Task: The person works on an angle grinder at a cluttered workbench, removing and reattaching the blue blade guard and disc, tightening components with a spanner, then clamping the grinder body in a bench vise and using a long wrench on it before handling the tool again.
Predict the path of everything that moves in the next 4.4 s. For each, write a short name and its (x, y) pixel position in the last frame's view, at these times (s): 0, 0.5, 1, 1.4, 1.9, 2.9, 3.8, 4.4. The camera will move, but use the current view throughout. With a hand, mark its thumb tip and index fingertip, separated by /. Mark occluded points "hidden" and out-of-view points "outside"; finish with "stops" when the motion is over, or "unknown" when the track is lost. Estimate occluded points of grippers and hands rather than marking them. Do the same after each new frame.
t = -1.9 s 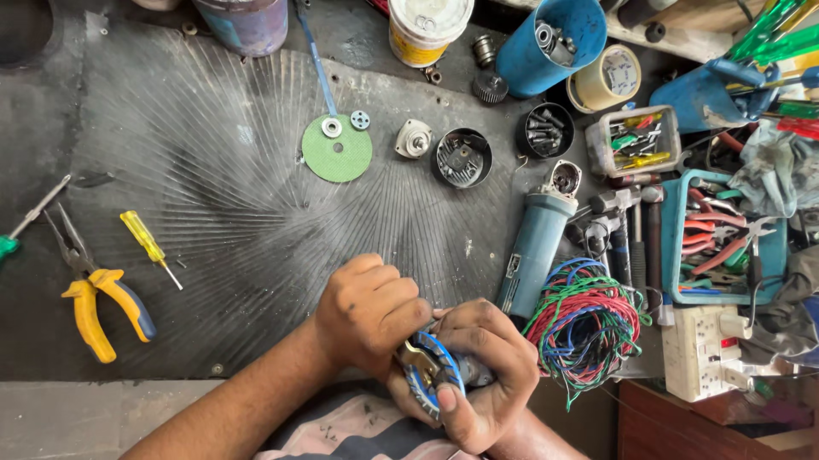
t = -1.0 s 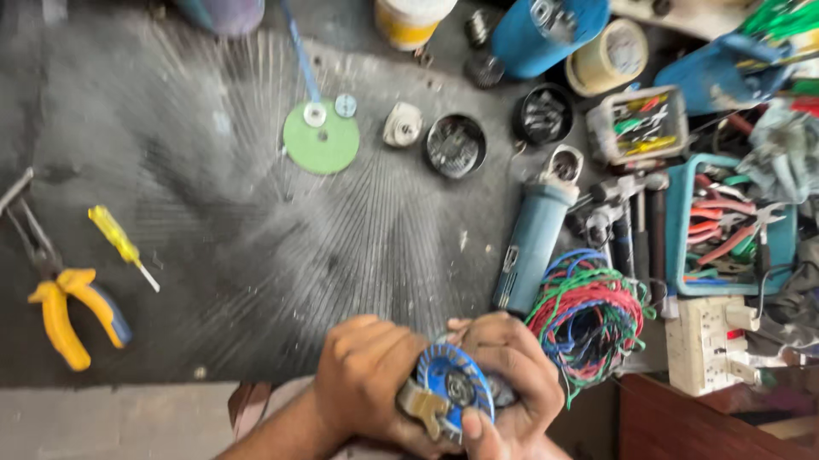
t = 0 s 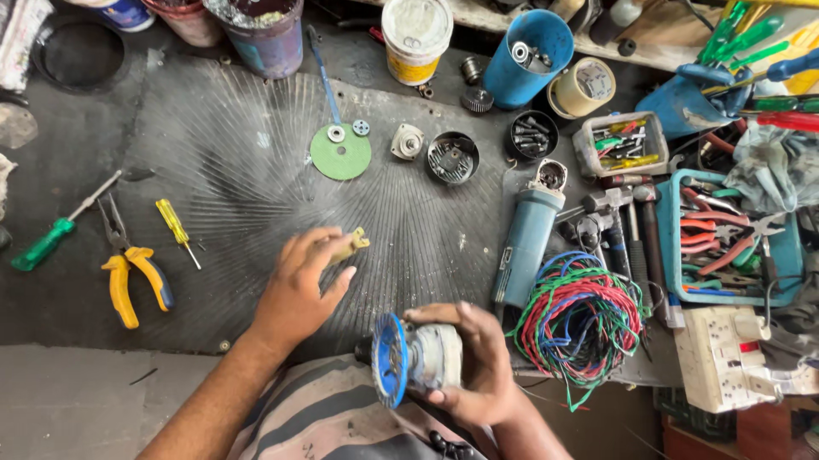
angle grinder with blue disc: (422, 358) (400, 332) (394, 333) (404, 333) (417, 352) (411, 368) (375, 320) (361, 264)
brass-coloured pin spanner: (346, 248) (326, 244) (326, 244) (326, 244) (326, 244) (326, 244) (326, 244) (325, 237)
left hand: (355, 280)/(348, 242) (354, 358)/(361, 310) (333, 339)/(361, 322) (377, 379)/(387, 301) (402, 390)/(392, 355) (420, 392)/(406, 336) (393, 306)/(359, 265) (363, 214)/(355, 230)
right hand: (429, 397)/(456, 303) (410, 376)/(434, 307) (399, 368)/(425, 302) (409, 366)/(434, 301) (422, 389)/(438, 325) (359, 402)/(441, 349) (347, 284)/(402, 272) (336, 284)/(380, 224)

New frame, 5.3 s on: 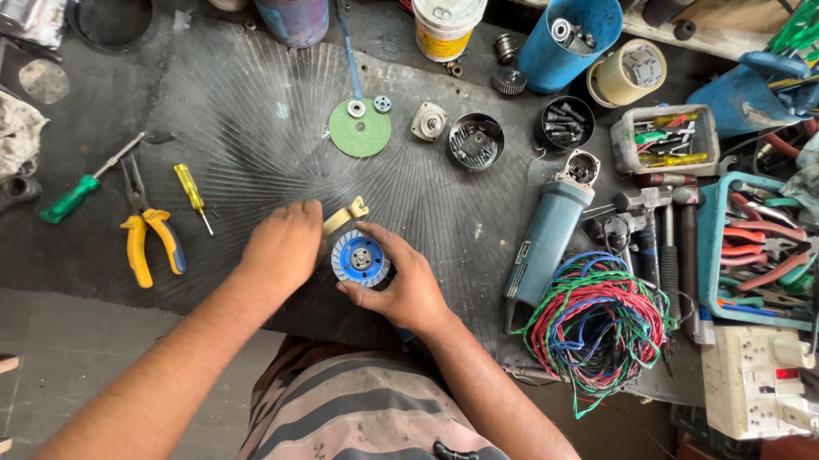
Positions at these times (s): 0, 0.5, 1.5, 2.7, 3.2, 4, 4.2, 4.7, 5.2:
angle grinder with blue disc: (365, 264) (365, 266) (366, 264) (385, 275) (399, 280) (396, 288) (399, 289) (396, 289) (431, 313)
brass-coloured pin spanner: (340, 218) (336, 253) (352, 270) (351, 277) (290, 284) (322, 207) (322, 207) (322, 207) (315, 189)
left hand: (308, 224)/(302, 214) (308, 282)/(328, 233) (347, 310)/(355, 263) (371, 285)/(337, 221) (330, 262)/(315, 204) (353, 312)/(355, 236) (358, 315)/(361, 233) (360, 301)/(362, 226) (345, 249)/(341, 205)
right hand: (342, 290)/(361, 224) (345, 291)/(363, 224) (351, 290)/(363, 221) (381, 310)/(414, 259) (370, 288)/(427, 263) (369, 291)/(431, 276) (369, 294)/(431, 277) (365, 309)/(428, 283) (394, 344)/(421, 315)

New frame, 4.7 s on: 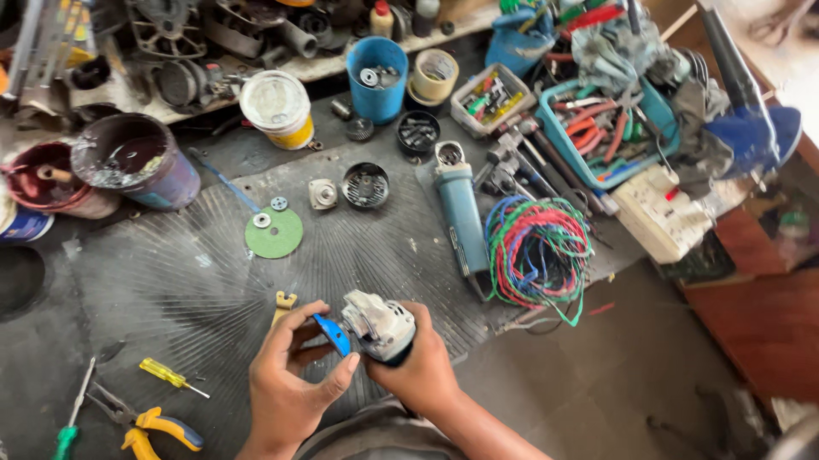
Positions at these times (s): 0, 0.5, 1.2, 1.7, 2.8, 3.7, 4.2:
angle grinder with blue disc: (377, 327) (419, 329) (424, 326) (421, 318) (405, 330) (431, 331) (462, 308)
brass-coloured pin spanner: (282, 309) (269, 300) (292, 316) (340, 296) (346, 311) (370, 280) (417, 268)
left hand: (356, 353)/(321, 300) (321, 328)/(296, 298) (295, 312)/(296, 297) (356, 303)/(350, 277) (362, 315)/(353, 290) (372, 294)/(381, 258) (396, 279)/(418, 250)
right hand: (367, 360)/(399, 307) (408, 372)/(415, 336) (456, 318)/(417, 350) (470, 323)/(450, 325) (426, 318)/(410, 337) (421, 303)/(425, 282) (461, 297)/(458, 264)

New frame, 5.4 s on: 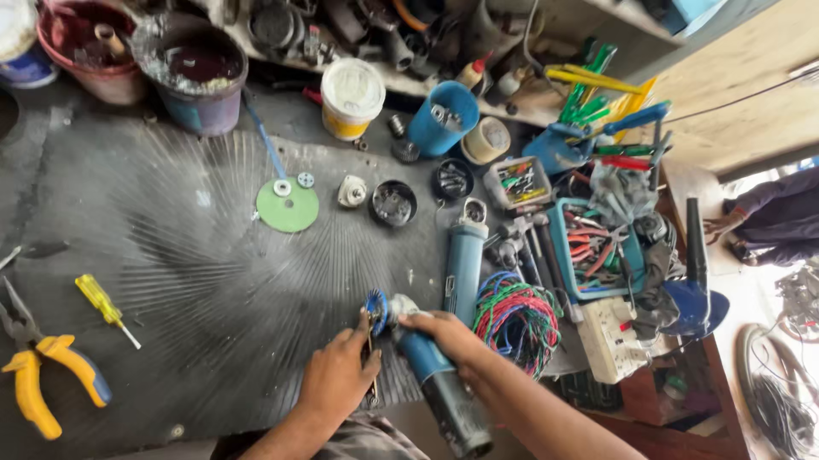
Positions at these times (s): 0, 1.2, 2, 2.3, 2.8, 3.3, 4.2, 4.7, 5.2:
angle grinder with blue disc: (425, 358) (433, 360) (418, 381) (415, 383) (388, 370) (400, 345) (405, 346) (395, 345) (402, 351)
brass-coloured pin spanner: (369, 342) (374, 330) (352, 359) (352, 359) (366, 372) (373, 325) (428, 276) (399, 289) (412, 291)
left hand: (379, 346)/(364, 298) (383, 354)/(372, 315) (376, 308)/(376, 274) (367, 362)/(347, 318) (370, 346)/(364, 332) (388, 304)/(393, 283) (425, 284)/(414, 283) (399, 289)/(387, 277) (398, 291)/(400, 277)
right hand: (404, 318)/(400, 330) (407, 323)/(408, 341) (398, 346)/(415, 336) (397, 346)/(409, 337) (381, 352)/(401, 337) (409, 346)/(394, 311) (375, 316)/(375, 298) (362, 321)/(366, 302) (385, 327)/(380, 299)

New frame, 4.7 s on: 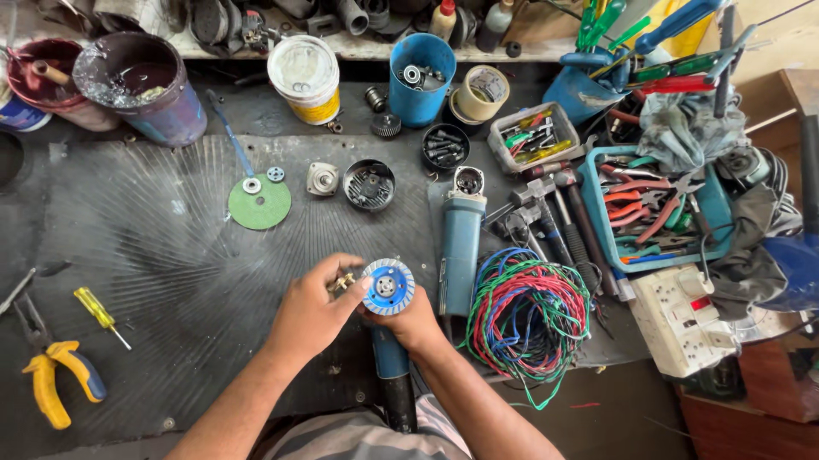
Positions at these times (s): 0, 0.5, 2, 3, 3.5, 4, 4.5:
brass-coloured pin spanner: (343, 282) (353, 284) (361, 285) (353, 277) (354, 277) (344, 280) (349, 283)
left hand: (375, 280)/(366, 267) (372, 282)/(377, 266) (344, 298)/(366, 275) (344, 304)/(335, 267) (342, 313)/(326, 280) (343, 318)/(316, 290) (334, 321)/(339, 286)
right hand: (361, 314)/(366, 293) (376, 321)/(376, 290) (361, 312)/(366, 285) (362, 327)/(365, 296) (367, 330)/(367, 298) (359, 335)/(361, 302) (364, 339)/(366, 306)

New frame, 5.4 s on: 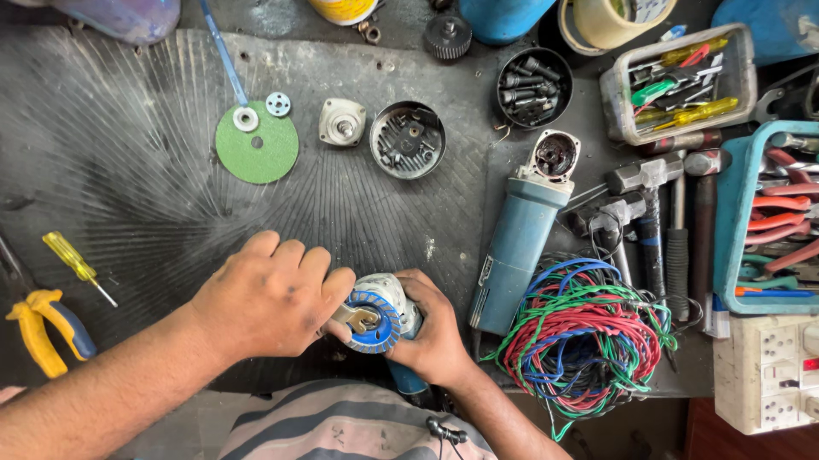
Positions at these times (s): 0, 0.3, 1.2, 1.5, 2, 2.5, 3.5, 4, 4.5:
angle grinder with blue disc: (389, 332) (386, 334) (384, 336) (391, 331) (406, 335) (394, 330) (370, 352) (385, 420) (417, 453)
brass-coloured pin spanner: (349, 316) (344, 320) (340, 327) (352, 312) (368, 290) (368, 269) (356, 312) (365, 377) outside
left hand: (346, 310)/(314, 291) (343, 311)/(305, 295) (340, 323)/(313, 295) (350, 323)/(331, 276) (365, 310)/(321, 279) (355, 291)/(318, 257) (345, 341)/(344, 289) outside outside
right hand: (373, 340)/(378, 289) (370, 344)/(374, 293) (370, 348)/(374, 297) (376, 339)/(377, 285) (380, 313)/(384, 269) (371, 298)/(368, 251) (361, 313)/(390, 262) (354, 435)/(411, 375) (415, 412)/(409, 366)

